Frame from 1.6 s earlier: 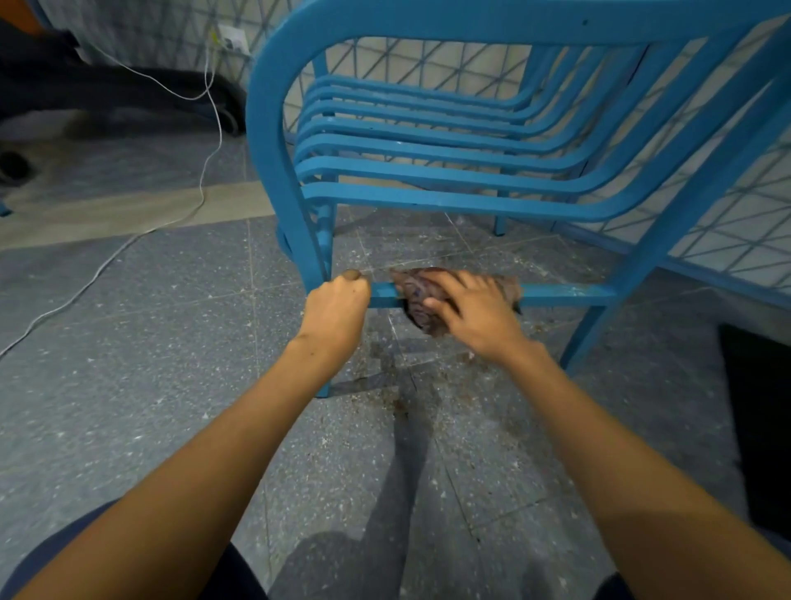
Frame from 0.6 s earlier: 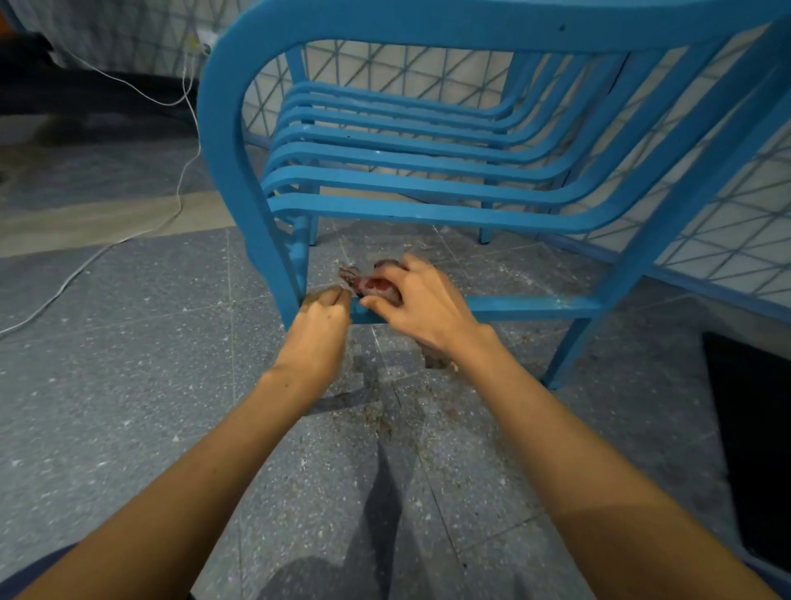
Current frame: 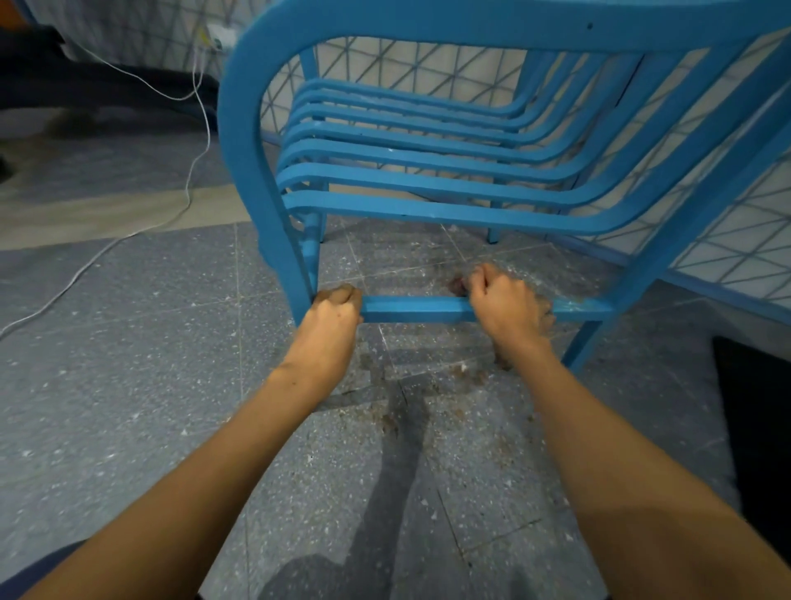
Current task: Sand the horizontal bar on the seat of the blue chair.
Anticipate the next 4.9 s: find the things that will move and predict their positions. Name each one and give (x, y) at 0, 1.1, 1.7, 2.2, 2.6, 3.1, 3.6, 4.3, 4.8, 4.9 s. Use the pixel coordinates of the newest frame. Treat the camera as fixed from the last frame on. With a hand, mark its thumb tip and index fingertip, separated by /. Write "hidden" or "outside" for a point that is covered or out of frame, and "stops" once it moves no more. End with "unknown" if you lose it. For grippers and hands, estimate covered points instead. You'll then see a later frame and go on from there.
crumpled brown sandpaper: (467, 287) (415, 295) (463, 288) (444, 293) (553, 289) (556, 283) (524, 319) (443, 309) (534, 326) (477, 309)
left hand: (343, 324)/(355, 304) (341, 320)/(352, 297) (441, 319)/(414, 294) (445, 312)/(422, 291) (451, 315)/(419, 298) (451, 313)/(422, 297) (457, 324)/(430, 295) (453, 323)/(428, 291) (456, 320)/(426, 297) (458, 318)/(427, 292)
right hand: (483, 268)/(483, 286) (408, 306)/(413, 295) (456, 296)/(463, 289) (437, 302)/(444, 290) (548, 294)/(557, 288) (557, 283)/(561, 285) (512, 282)/(510, 288) (421, 335)/(433, 276) (521, 268)/(504, 264) (462, 286)/(449, 272)

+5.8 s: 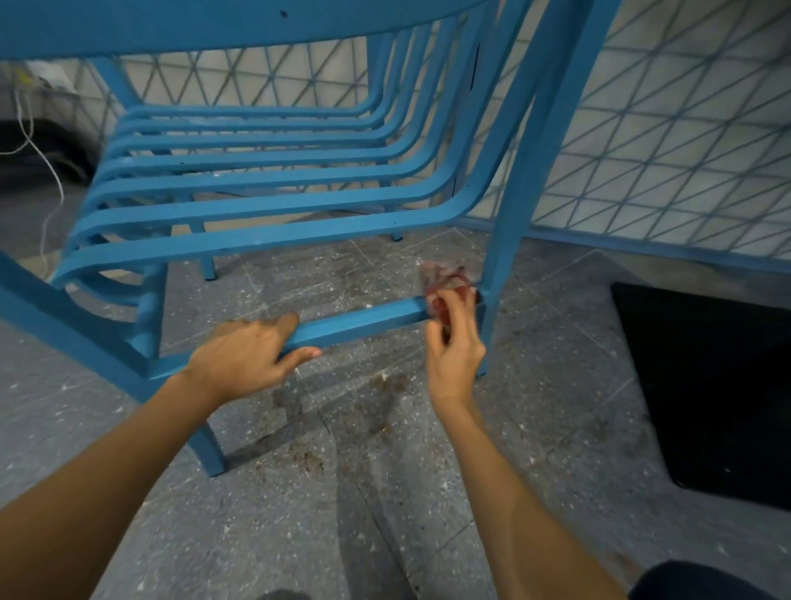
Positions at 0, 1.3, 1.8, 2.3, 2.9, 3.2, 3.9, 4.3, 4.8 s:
crumpled brown sandpaper: (449, 294) (518, 246) (507, 278) (506, 266) (498, 290) (494, 265) (431, 305) (429, 316) (426, 333)
left hand: (313, 350)/(297, 328) (459, 306)/(453, 287) (462, 312)/(454, 295) (462, 310)/(448, 294) (461, 308)/(451, 294) (468, 310)/(450, 285) (397, 343)/(370, 325) (395, 340)/(370, 326) (389, 348)/(369, 317)
right hand: (432, 318)/(436, 287) (490, 257)/(535, 228) (528, 260)/(532, 252) (492, 256)/(516, 248) (491, 277)/(507, 264) (525, 204)/(499, 206) (436, 278)/(442, 263) (408, 315)/(454, 284) (416, 329)/(449, 299)

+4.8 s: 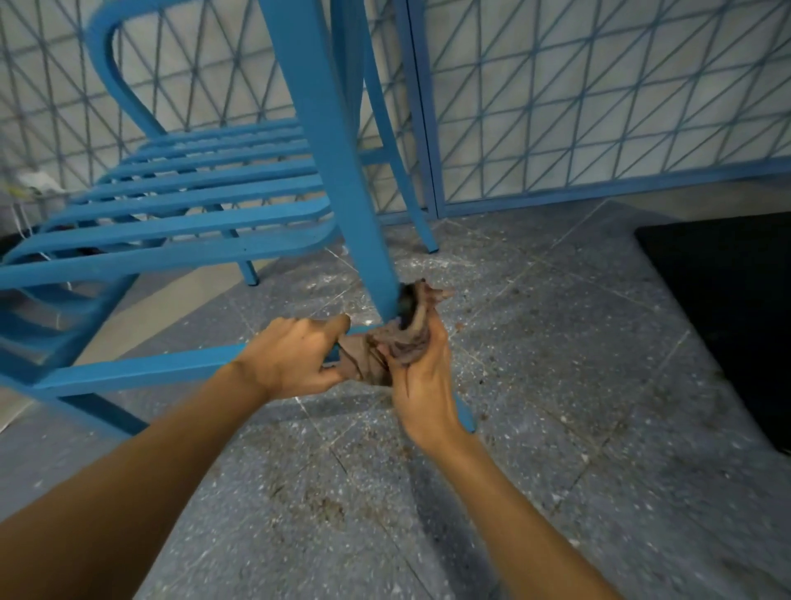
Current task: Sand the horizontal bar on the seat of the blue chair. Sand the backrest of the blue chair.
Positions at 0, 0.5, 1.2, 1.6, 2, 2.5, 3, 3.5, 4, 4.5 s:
crumpled brown sandpaper: (395, 336) (390, 330) (396, 340) (416, 186) (384, 200) (372, 201) (265, 122) (290, 140) (435, 158) (291, 448)
blue slatted metal chair: (235, 188) (235, 188) (235, 188) (235, 188) (217, 185) (199, 189) (183, 184) (215, 183) (357, 144) (360, 137)
left hand: (358, 364)/(336, 334) (363, 362)/(339, 338) (356, 361)/(333, 330) (327, 287)/(322, 264) (351, 19)/outside (305, 65)/(266, 44) outside outside outside (143, 365)/(159, 371)
right hand: (384, 335)/(413, 291) (391, 330)/(411, 286) (389, 329)/(387, 308) (419, 156)/(386, 164) (355, 149)/(335, 169) (335, 145)/(328, 163) (227, 72)/(183, 71) (254, 81)/(186, 68) (386, 82)/outside (235, 376)/(244, 365)

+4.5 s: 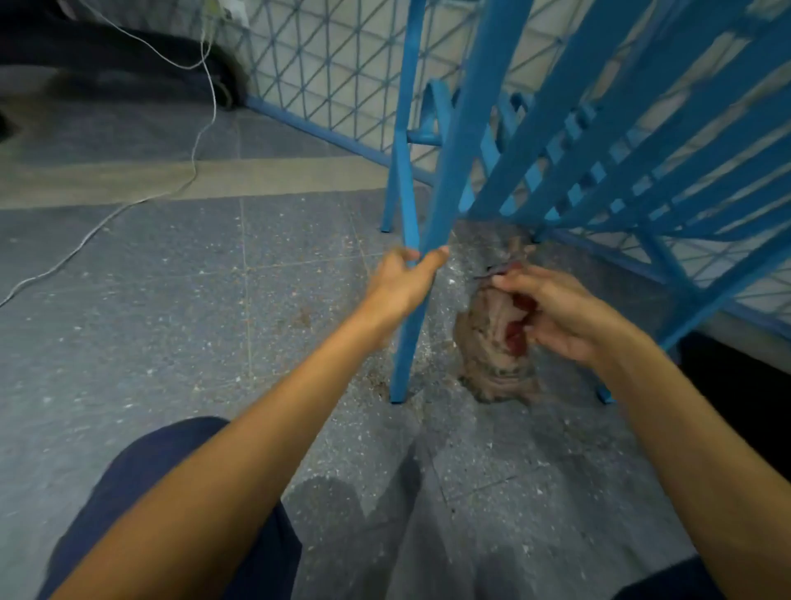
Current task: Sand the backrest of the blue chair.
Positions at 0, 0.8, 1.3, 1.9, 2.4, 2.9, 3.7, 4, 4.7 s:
crumpled brown sandpaper: (498, 336) (324, 251) (411, 357) (417, 326) (397, 348) (400, 376) (414, 317) (423, 285) (423, 279)
left hand: (447, 252)/(419, 254) (354, 279)/(350, 266) (426, 373)/(392, 336) (441, 342)/(400, 307) (412, 359)/(402, 339) (411, 395)/(404, 366) (424, 340)/(401, 295) (438, 291)/(406, 258) (440, 294)/(414, 249)
right hand: (489, 284)/(488, 280) (450, 277)/(452, 267) (407, 257)/(418, 254) (405, 255)/(420, 251) (406, 259)/(421, 257) (410, 259)/(424, 253) (405, 213)/(416, 225) (421, 217)/(421, 215) (482, 292)/(469, 284)

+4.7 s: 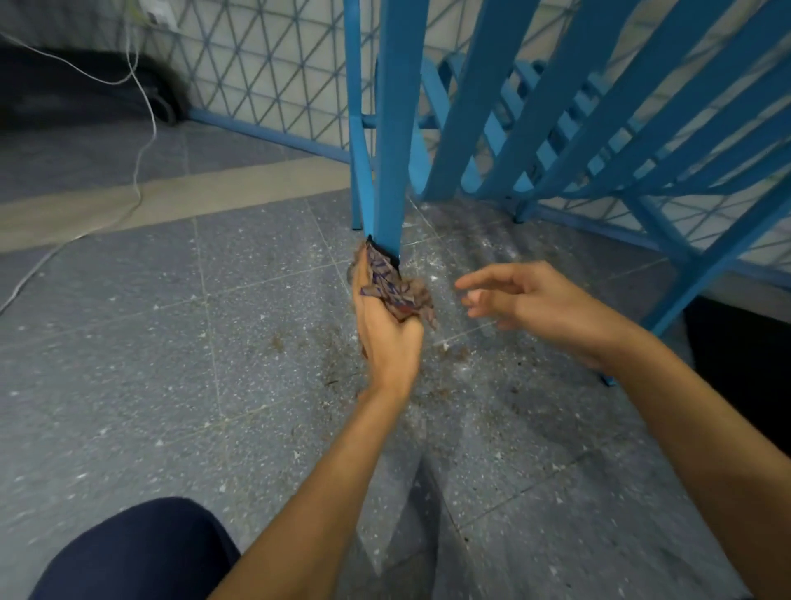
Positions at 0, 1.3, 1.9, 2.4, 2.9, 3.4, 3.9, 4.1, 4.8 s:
crumpled brown sandpaper: (394, 287) (420, 247) (381, 385) (383, 324) (373, 308) (373, 390) (368, 379) (383, 397) (500, 346)
left hand: (417, 303)/(380, 253) (403, 199)/(377, 199) (417, 219)/(423, 212) (409, 220)/(414, 211) (410, 218)/(416, 214) (404, 219)/(406, 211) (402, 225)/(407, 218) (402, 225)/(402, 214) (407, 211)/(369, 173)
right hand: (466, 297)/(449, 289) (419, 267)/(439, 226) (386, 385)/(392, 357) (377, 332)/(393, 313) (354, 305)/(389, 292) (371, 398)/(380, 382) (357, 375)/(372, 355) (380, 394)/(379, 376) (503, 348)/(490, 295)

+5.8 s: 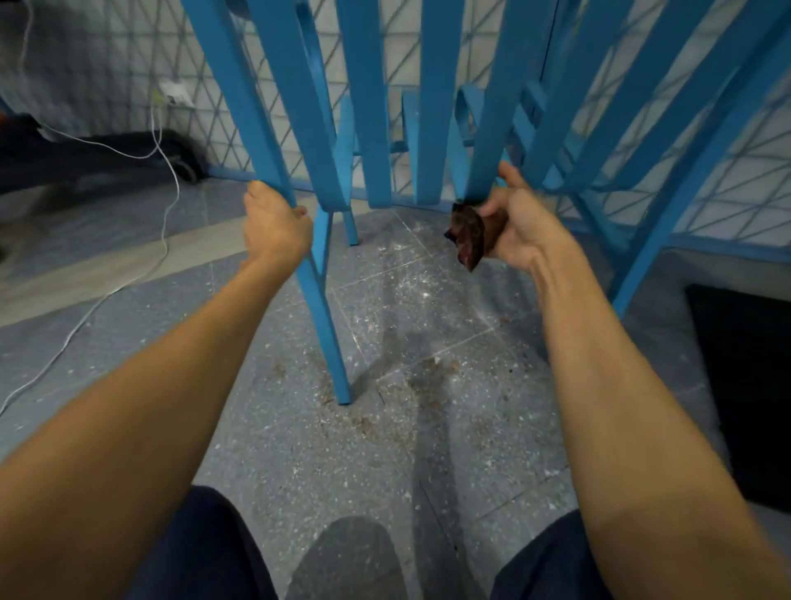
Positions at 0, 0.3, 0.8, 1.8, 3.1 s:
crumpled brown sandpaper: (472, 235) (423, 245) (617, 345) (594, 268) (558, 344)
blue slatted metal chair: (463, 136) (439, 135) (453, 138) (451, 132) (452, 156)
left hand: (299, 206)/(265, 194) (265, 197)/(234, 187) (419, 197)/(398, 198) (465, 170)/(433, 154) (382, 175)/(236, 63)
right hand: (482, 223)/(477, 167) (430, 236)/(432, 176) (652, 339)/(586, 321) (591, 261)/(597, 261) (570, 276)/(589, 306)

